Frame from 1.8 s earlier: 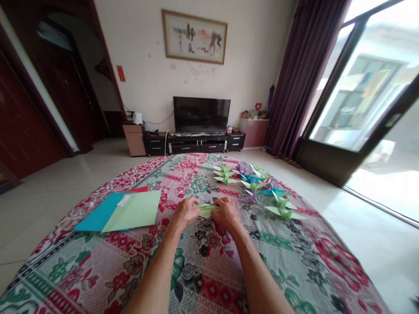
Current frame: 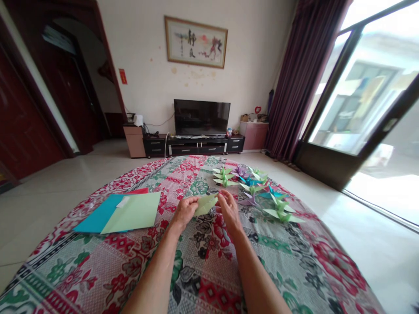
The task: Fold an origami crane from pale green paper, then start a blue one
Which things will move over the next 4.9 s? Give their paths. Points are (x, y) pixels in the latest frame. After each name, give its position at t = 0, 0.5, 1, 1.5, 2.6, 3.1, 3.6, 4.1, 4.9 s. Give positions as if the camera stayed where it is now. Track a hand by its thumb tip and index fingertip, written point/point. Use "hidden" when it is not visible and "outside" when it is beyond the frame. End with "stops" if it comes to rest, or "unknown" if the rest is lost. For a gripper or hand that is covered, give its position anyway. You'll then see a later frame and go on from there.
pale green folded origami paper: (206, 204) (207, 213) (208, 213) (205, 214) stops
left hand: (199, 205)/(204, 200) (199, 209)/(206, 207) (202, 215)/(205, 218) (200, 221)/(204, 216) (200, 219)/(204, 221) (197, 216)/(190, 222) (197, 215)/(190, 221) (197, 217)/(196, 219) (198, 217)/(198, 217)
right hand: (219, 196)/(220, 191) (218, 209)/(212, 208) (216, 211)/(210, 208) (211, 220)/(208, 219) (213, 221)/(208, 223) (211, 216)/(212, 224) (210, 216)/(209, 220) stops

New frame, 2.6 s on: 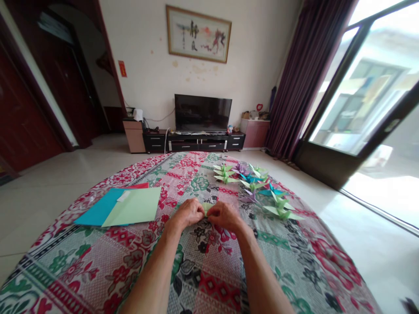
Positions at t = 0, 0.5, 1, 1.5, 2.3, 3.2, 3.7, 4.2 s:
left hand: (200, 214)/(204, 216) (197, 211)/(190, 217) (197, 211)/(191, 216) (197, 212)/(197, 214) stops
right hand: (213, 217)/(208, 219) (211, 212)/(212, 219) (210, 212)/(209, 215) (211, 212)/(209, 215) (211, 211)/(209, 215) (214, 210)/(209, 211) (223, 214)/(214, 214) (221, 214)/(215, 217)

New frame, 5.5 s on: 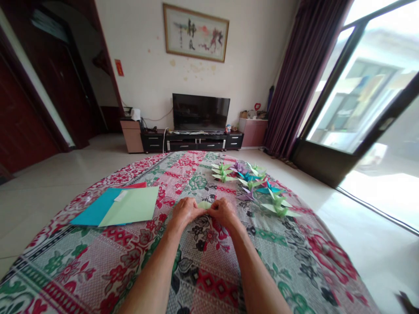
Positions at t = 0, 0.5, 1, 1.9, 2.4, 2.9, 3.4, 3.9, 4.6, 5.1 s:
pale green folded origami paper: (204, 206) (204, 206) (205, 207) (203, 207) (203, 207) (202, 203) (207, 197) (206, 204) stops
left hand: (205, 211)/(196, 211) (203, 212)/(197, 211) (199, 213)/(197, 212) (193, 213)/(196, 210) (193, 207)/(194, 205) (196, 196)/(198, 195) (206, 200)/(206, 198) (197, 202)/(201, 198) (200, 205)/(205, 205) (197, 206)/(206, 202)
right hand: (210, 210)/(211, 213) (213, 211)/(212, 214) (214, 212)/(214, 214) (212, 211)/(214, 214) (214, 203)/(213, 205) (207, 203)/(203, 206) (208, 195)/(209, 194) (215, 199)/(214, 195) (214, 202)/(207, 199) (214, 210)/(206, 205)

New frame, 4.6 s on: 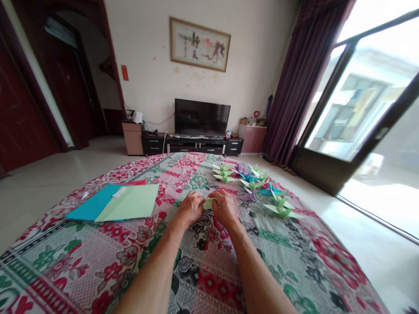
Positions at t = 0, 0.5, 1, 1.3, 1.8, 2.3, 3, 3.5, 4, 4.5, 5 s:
right hand: (216, 201)/(209, 198) (215, 209)/(207, 204) (212, 207)/(208, 208) (211, 203)/(208, 206) (212, 202)/(209, 206) (212, 203)/(210, 206) (215, 202)/(212, 205) (219, 203)/(217, 210) (217, 204)/(215, 208) stops

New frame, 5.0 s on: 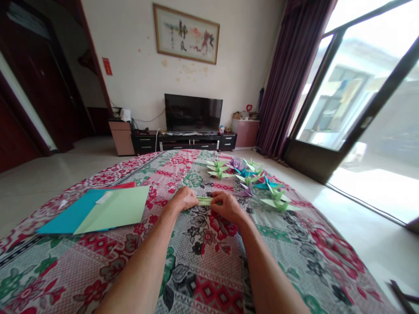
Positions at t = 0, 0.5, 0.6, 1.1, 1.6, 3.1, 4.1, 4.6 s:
right hand: (214, 205)/(210, 206) (213, 203)/(209, 207) (213, 204)/(209, 207) (212, 203)/(209, 206) (212, 204)/(205, 204) (207, 202)/(206, 205) (206, 202)/(210, 200) (214, 204)/(209, 198)

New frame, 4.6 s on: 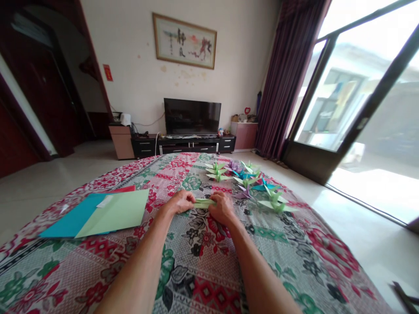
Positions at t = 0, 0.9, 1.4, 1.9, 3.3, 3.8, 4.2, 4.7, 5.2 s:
pale green folded origami paper: (204, 203) (193, 187) (190, 195) (192, 198) (195, 198) stops
left hand: (192, 207)/(195, 204) (187, 191)/(186, 190) (188, 193)/(191, 191) (190, 195)/(192, 200) (194, 197)/(197, 195) (195, 199)/(199, 194) (193, 199)/(198, 195) (196, 198)/(199, 195) (196, 197)/(194, 197)
right hand: (213, 206)/(208, 200) (200, 199)/(201, 192) (195, 198)/(195, 195) (196, 197)/(196, 199) (197, 198)/(196, 197) (198, 198)/(196, 196) stops

